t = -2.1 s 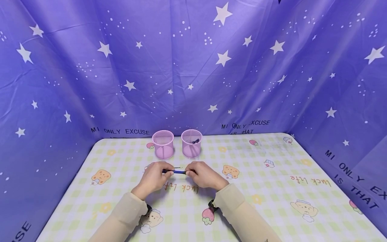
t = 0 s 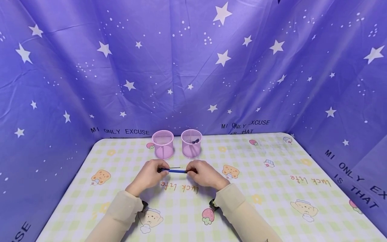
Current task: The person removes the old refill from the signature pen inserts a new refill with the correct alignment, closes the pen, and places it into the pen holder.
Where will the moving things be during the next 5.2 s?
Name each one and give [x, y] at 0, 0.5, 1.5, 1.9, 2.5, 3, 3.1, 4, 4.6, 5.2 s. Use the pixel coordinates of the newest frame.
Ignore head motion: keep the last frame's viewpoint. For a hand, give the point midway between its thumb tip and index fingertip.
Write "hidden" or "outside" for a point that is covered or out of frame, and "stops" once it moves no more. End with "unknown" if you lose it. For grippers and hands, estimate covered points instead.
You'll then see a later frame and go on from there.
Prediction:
blue and black signature pen: [178, 171] [178, 171] [180, 172] [181, 172] [182, 173] [182, 173] [182, 173] [184, 171] [186, 170] [187, 167]
left hand: [173, 172] [174, 171] [179, 173] [181, 173] [183, 174] [184, 174] [184, 174] [183, 172] [181, 170] [181, 168]
right hand: [192, 173] [191, 174] [187, 172] [186, 173] [184, 174] [183, 175] [183, 175] [186, 173] [188, 171] [190, 168]

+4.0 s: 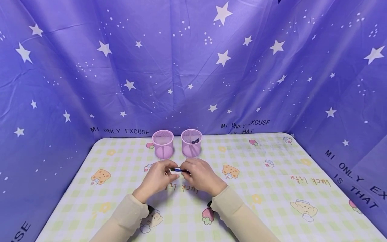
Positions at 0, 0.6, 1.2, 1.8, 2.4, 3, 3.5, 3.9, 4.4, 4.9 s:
blue and black signature pen: [184, 171] [186, 169] [187, 167] [190, 163] [191, 162] [192, 160] [193, 159] stops
left hand: [183, 172] [181, 170] [181, 167] [182, 161] [187, 155] [188, 151] [190, 146] [191, 145] stops
right hand: [186, 173] [188, 170] [190, 168] [193, 165] [194, 163] [196, 162] [196, 160] [195, 157] stops

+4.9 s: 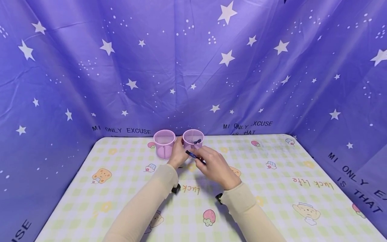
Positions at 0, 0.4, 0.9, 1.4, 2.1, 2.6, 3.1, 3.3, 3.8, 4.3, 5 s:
blue and black signature pen: [196, 157] [196, 157] [197, 157] [197, 156] [199, 151] [198, 147] [197, 146] [198, 145] [199, 142] stops
right hand: [198, 155] [197, 155] [199, 155] [199, 154] [202, 151] [202, 145] [202, 146] [202, 145] [204, 143] [204, 140] [204, 138]

